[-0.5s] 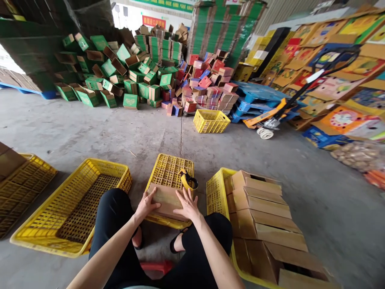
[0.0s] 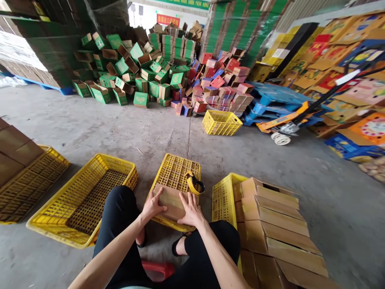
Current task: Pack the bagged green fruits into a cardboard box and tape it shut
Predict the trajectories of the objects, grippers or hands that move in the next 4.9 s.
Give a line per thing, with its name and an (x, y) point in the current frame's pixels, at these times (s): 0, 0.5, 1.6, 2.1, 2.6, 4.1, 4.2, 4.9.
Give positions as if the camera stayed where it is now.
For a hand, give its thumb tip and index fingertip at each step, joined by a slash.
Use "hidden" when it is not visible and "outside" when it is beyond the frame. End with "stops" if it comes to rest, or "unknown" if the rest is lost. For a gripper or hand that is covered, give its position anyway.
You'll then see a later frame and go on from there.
yellow tape dispenser: (194, 184) (194, 184) (194, 184) (194, 184) (194, 184) (195, 182) (195, 181) (177, 197)
left hand: (164, 207)/(160, 188) (164, 210)/(161, 189) (169, 217)/(169, 196) (172, 212)/(170, 195) (164, 202)/(156, 188) stops
right hand: (180, 222)/(180, 193) (179, 225)/(180, 193) (181, 208)/(182, 194) (181, 207)/(182, 193) (181, 208)/(185, 193) (191, 183)/(193, 183) (192, 180)/(194, 182) (175, 193)/(178, 197)

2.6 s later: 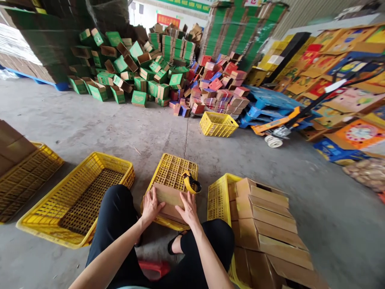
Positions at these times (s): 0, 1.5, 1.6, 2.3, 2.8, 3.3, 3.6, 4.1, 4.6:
yellow tape dispenser: (191, 183) (191, 181) (191, 179) (172, 195) (173, 195) (173, 196) (171, 195) stops
left hand: (161, 201)/(153, 187) (163, 203)/(154, 189) (162, 203)/(154, 189) (162, 201)/(155, 187) (158, 184)/(161, 193) (163, 189)/(161, 190) (163, 187)/(161, 189) unknown
right hand: (178, 207)/(181, 192) (187, 182)/(189, 182) (189, 180)/(191, 181) (172, 191)/(175, 196) (174, 193)/(174, 194) (174, 195)/(175, 195) (172, 195)/(174, 197) (170, 194)/(177, 199) (169, 195)/(176, 200)

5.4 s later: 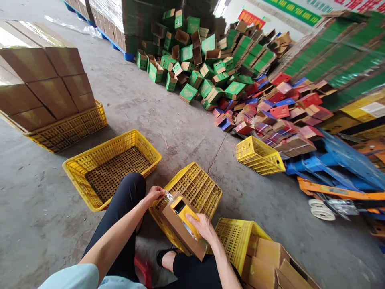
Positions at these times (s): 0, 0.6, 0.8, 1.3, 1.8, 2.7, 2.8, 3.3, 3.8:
brown cardboard box: (184, 226) (184, 227) (184, 229) (187, 231) (189, 233) stops
yellow tape dispenser: (186, 217) (187, 217) (188, 219) (188, 222) (190, 225) (195, 233) (196, 234) (196, 233) (206, 243)
left hand: (170, 191)/(164, 195) (172, 197)/(169, 199) (170, 200)/(168, 196) unknown
right hand: (186, 216)/(191, 223) (190, 217)/(195, 228) (191, 219)/(197, 230) (191, 222)/(198, 232) (190, 221)/(192, 230) (196, 228)/(197, 239) (196, 230)/(197, 241) (196, 231)/(198, 238) (205, 239)/(207, 251)

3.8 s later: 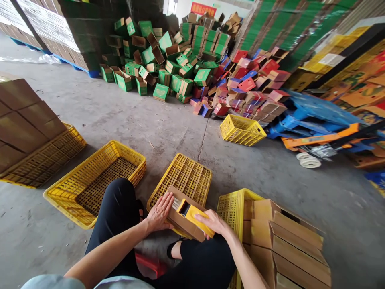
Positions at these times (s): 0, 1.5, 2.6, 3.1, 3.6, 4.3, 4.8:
brown cardboard box: (183, 214) (171, 206) (173, 206) (174, 204) (174, 204) (174, 204) (174, 196)
yellow tape dispenser: (196, 217) (183, 212) (192, 223) (189, 222) (188, 224) (192, 231) (186, 223)
left hand: (174, 229)/(174, 198) (167, 219)/(171, 192) (171, 225)/(176, 197) (168, 215)/(176, 195) (173, 226)/(182, 202) (173, 228)/(182, 203) (171, 221)/(182, 198)
right hand: (193, 214)/(198, 224) (183, 205)/(185, 217) (191, 218)/(195, 230) (189, 216)/(191, 228) (188, 215)/(189, 229) (191, 223)/(193, 239) (186, 216)/(186, 228)

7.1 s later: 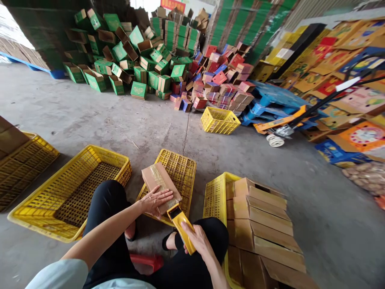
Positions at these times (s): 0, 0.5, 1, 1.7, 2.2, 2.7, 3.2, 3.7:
brown cardboard box: (161, 187) (161, 188) (161, 188) (160, 187) (160, 187) (161, 186) (158, 193) (159, 200)
yellow tape dispenser: (182, 226) (182, 227) (182, 226) (183, 228) (185, 232) (179, 228) (200, 214) (191, 213)
left hand: (163, 218)/(173, 196) (165, 224)/(176, 201) (167, 226)/(176, 200) (168, 221)/(177, 204) (167, 221)/(177, 203) (167, 228)/(177, 204) (180, 231)/(180, 201) (149, 198)/(143, 185)
right hand: (182, 220)/(183, 234) (182, 219)/(184, 233) (183, 218)/(183, 230) (183, 224)/(186, 237) (184, 225)/(188, 239) (179, 216)/(179, 229) (202, 206)/(197, 218) (197, 207)/(192, 220)

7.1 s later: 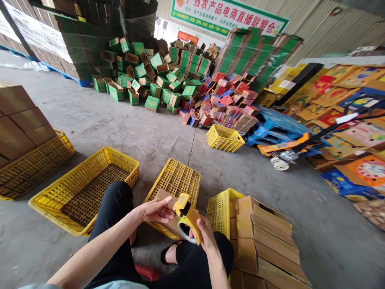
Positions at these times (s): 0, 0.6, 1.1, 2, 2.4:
yellow tape dispenser: (188, 218) (186, 224) (182, 226) (175, 229) (176, 232)
left hand: (172, 195)/(174, 209) (171, 209)/(169, 210) (169, 213)/(165, 216) (164, 216)/(160, 219) (164, 214)/(161, 219)
right hand: (197, 217)/(189, 223) (189, 226)/(188, 228) unknown

